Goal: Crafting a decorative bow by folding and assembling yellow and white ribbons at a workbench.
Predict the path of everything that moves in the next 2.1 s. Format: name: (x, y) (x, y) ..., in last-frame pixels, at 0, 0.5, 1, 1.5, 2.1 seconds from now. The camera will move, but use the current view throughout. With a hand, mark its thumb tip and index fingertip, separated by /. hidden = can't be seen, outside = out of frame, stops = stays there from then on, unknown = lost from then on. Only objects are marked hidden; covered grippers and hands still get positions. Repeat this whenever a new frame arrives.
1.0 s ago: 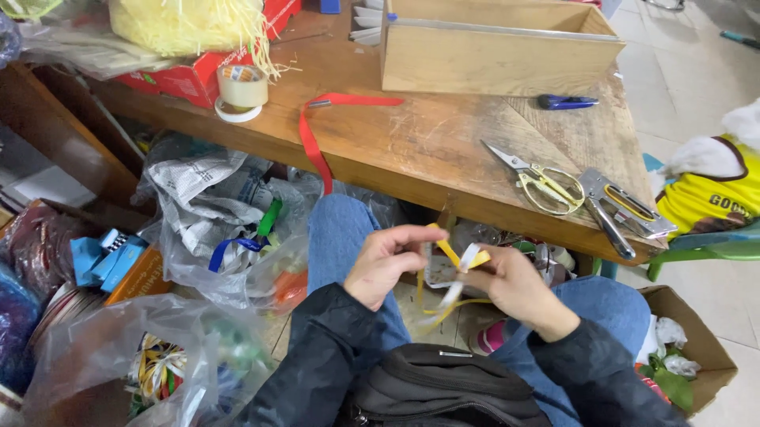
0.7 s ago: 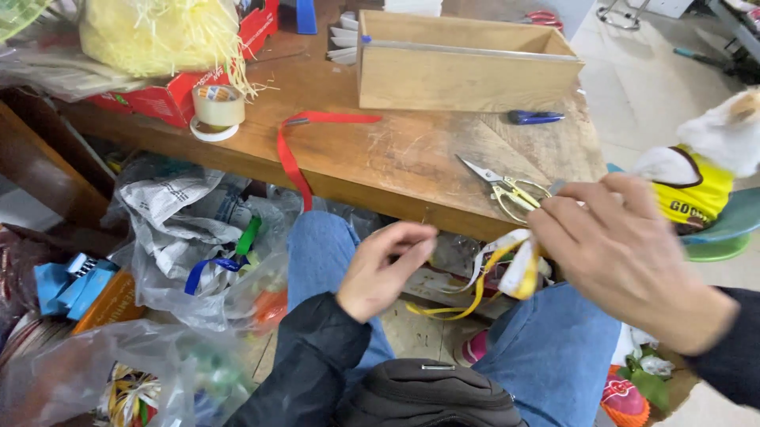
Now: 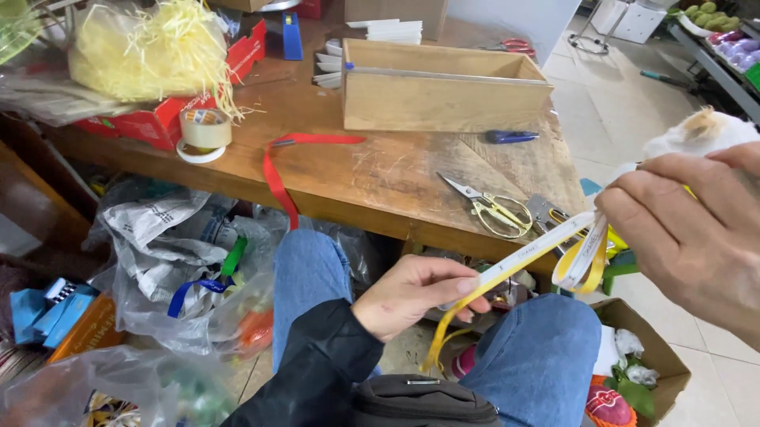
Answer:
yellow and white ribbon bunch: (568, 247) (571, 235) (573, 238) (593, 239) (591, 253)
left hand: (472, 285)/(491, 285) (454, 285)/(458, 256) (462, 302)/(443, 298) (492, 322)/(486, 307) (507, 337)/(514, 297)
right hand: (621, 194)/(619, 193) (639, 190)/(626, 192) (647, 182)/(629, 186) (633, 190)/(649, 173) (665, 187)/(633, 182)

